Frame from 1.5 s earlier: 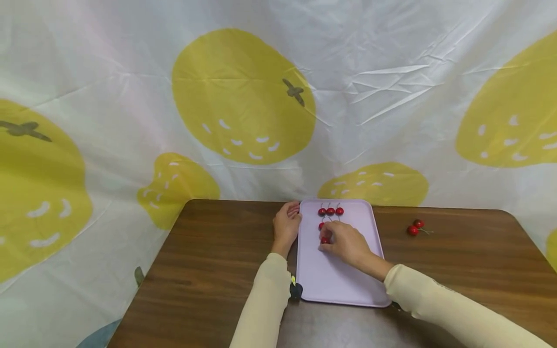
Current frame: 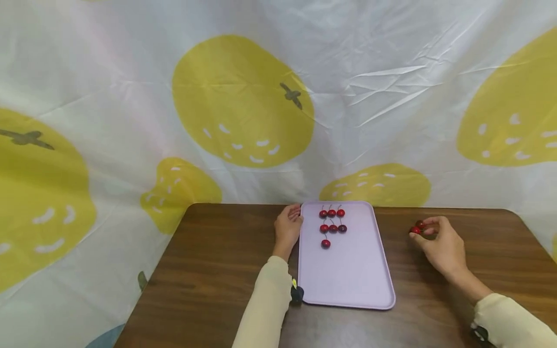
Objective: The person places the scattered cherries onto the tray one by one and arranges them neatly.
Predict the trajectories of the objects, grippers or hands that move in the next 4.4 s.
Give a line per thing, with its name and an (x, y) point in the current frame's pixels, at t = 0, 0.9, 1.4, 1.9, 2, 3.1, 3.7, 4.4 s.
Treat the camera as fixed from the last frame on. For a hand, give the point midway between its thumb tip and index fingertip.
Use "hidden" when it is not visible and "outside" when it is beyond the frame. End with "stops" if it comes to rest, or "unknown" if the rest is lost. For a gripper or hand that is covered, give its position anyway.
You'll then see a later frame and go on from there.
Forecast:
red cherry: (415, 230) (416, 229) (417, 231) (394, 228) (390, 229) (338, 244) stops
right hand: (411, 225) (407, 224) (407, 226) (387, 226) (382, 227) (338, 242) (337, 240) (396, 220)

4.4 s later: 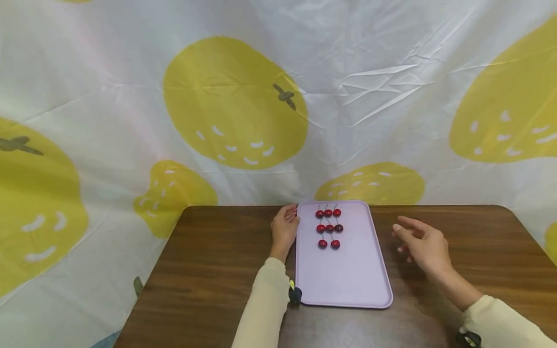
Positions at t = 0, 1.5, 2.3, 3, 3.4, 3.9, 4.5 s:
dark red cherry: hidden (414, 224) (366, 230) (349, 242) (349, 243) (347, 243) (343, 243)
right hand: (392, 219) (405, 217) (361, 227) (345, 241) (345, 242) (344, 241) (342, 239)

